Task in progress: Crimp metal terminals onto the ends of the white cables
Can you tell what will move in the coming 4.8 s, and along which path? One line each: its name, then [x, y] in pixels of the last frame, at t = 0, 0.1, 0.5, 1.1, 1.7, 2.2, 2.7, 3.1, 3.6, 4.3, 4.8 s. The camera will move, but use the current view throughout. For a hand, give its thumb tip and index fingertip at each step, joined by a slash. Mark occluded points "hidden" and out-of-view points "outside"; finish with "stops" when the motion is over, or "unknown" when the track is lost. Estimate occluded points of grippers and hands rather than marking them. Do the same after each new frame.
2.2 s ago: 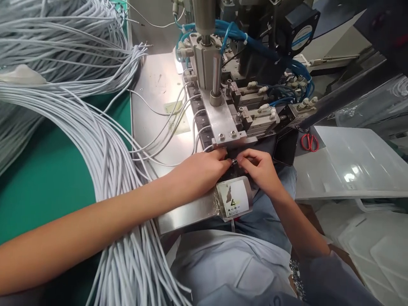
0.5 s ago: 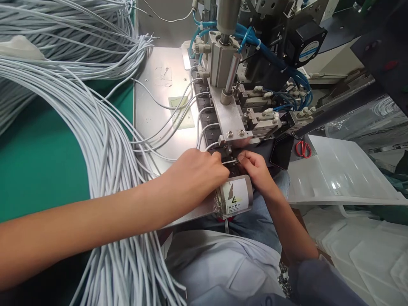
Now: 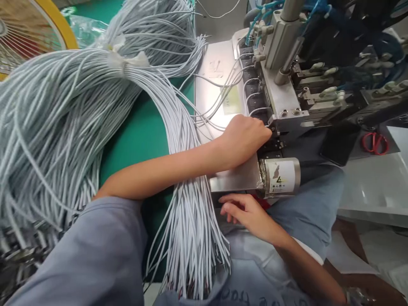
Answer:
white cable: hidden hidden hidden [296, 178] [321, 161] [319, 161] [316, 151] [311, 143] [312, 145] [291, 137] [283, 135]
right hand: [222, 208]/[218, 209] [214, 209]/[213, 209] [213, 219]/[213, 219] [292, 188]/[295, 189] [321, 159]/[315, 162] [318, 158]/[311, 166] [318, 150]/[314, 168] [315, 146]/[303, 159] [319, 140]/[309, 154] [293, 136]/[291, 141] [286, 138]/[285, 142]

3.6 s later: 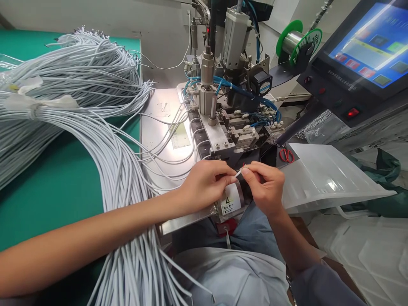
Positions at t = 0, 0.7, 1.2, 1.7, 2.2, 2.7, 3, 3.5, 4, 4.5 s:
white cable: [238, 174] [230, 169] [226, 168] [226, 169] [226, 169] [222, 170] [222, 171] [215, 169] [208, 167] [201, 165]
left hand: [234, 178]/[237, 181] [222, 173]/[220, 181] [215, 178]/[224, 173] [213, 178]/[222, 175] [213, 178]/[222, 174] [203, 180]/[202, 186] [206, 180]/[207, 183] [200, 171]/[203, 172] [201, 168]/[210, 171] [264, 233]/[251, 234]
right hand: [244, 169]/[242, 180] [233, 166]/[233, 169] [230, 167]/[230, 171] [231, 169]/[230, 172] [229, 164]/[229, 167] [230, 165]/[234, 174] [234, 170]/[223, 169] [222, 218]/[212, 220] [163, 261]/[161, 254] [208, 246]/[205, 241]

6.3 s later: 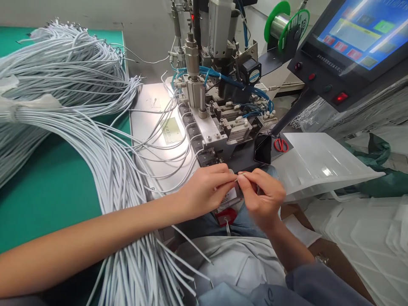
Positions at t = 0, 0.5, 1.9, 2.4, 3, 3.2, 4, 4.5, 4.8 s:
white cable: [237, 177] [235, 175] [222, 163] [222, 163] [220, 163] [220, 164] [206, 160] [197, 157] [197, 157]
white cable: hidden hidden hidden hidden hidden hidden hidden [188, 244] [204, 223]
left hand: [232, 181]/[238, 186] [231, 177]/[236, 185] [210, 169]/[212, 172] [208, 171]/[217, 166] [210, 170]/[217, 167] [209, 170]/[216, 167] [189, 165]/[196, 169] [247, 205]/[242, 207] [250, 209]/[249, 190]
right hand: [239, 178]/[234, 183] [238, 170]/[235, 177] [224, 160]/[223, 163] [222, 159]/[223, 163] [220, 156]/[223, 161] [220, 155]/[224, 163] [233, 186]/[231, 195] [195, 252]/[192, 250] [225, 221]/[221, 226]

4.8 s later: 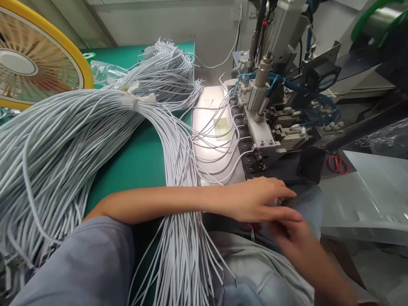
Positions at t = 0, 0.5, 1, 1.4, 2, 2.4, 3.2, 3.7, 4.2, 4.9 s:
white cable: [242, 218] [287, 188] [282, 184] [276, 179] [264, 167] [263, 166] [262, 166] [251, 162] [240, 158] [240, 158]
left hand: [302, 222]/[299, 202] [291, 193]/[289, 198] [281, 185]/[285, 194] [270, 182]/[269, 184] [252, 169]/[252, 173] [249, 171]/[259, 167] [249, 170]/[254, 169] [238, 161]/[241, 167] [288, 259]/[292, 277] outside
right hand: [264, 224]/[258, 227] [294, 187]/[293, 186] [288, 182]/[282, 185] [284, 178]/[279, 188] [272, 163]/[268, 166] [268, 160]/[266, 166] [266, 160]/[271, 170] [271, 192]/[267, 198] [184, 176]/[185, 161] [204, 188]/[203, 168]

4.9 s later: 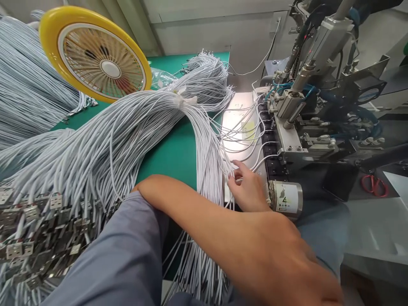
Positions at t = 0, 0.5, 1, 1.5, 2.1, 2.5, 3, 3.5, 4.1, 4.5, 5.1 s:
white cable: [233, 173] [255, 178] [284, 184] [322, 193] [326, 187] [319, 187] [316, 183] [312, 184] [306, 178] [308, 173] [292, 164]
left hand: outside [308, 288]/[289, 283] [323, 257]/[310, 238] [305, 197]/[299, 205] [314, 193]/[312, 199] [306, 189]/[311, 198] [303, 187]/[308, 195] [303, 190]/[296, 196] [292, 179]/[295, 187] [295, 181]/[291, 185] [273, 173]/[279, 174]

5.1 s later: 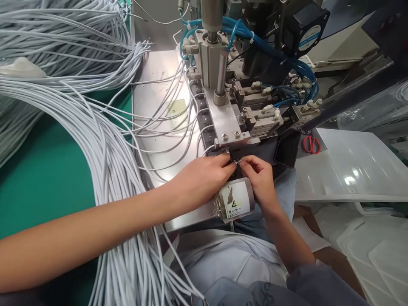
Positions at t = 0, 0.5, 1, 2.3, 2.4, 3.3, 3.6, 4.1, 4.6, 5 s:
white cable: [237, 162] [235, 162] [234, 162] hidden hidden [206, 157] stops
white cable: hidden hidden hidden hidden hidden [266, 208] [265, 210] [261, 202] [258, 198] [251, 188]
left hand: [219, 175]/[227, 173] [221, 173]/[228, 171] [220, 174]/[228, 170] [203, 172]/[207, 178] [199, 168]/[206, 171] [256, 212]/[256, 220] [260, 218]/[263, 222] [236, 202]/[253, 213] [248, 202]/[254, 212] [239, 192]/[245, 197]
right hand: [239, 162]/[239, 167] [239, 161]/[238, 165] [239, 161]/[238, 167] [261, 167]/[258, 174] unknown

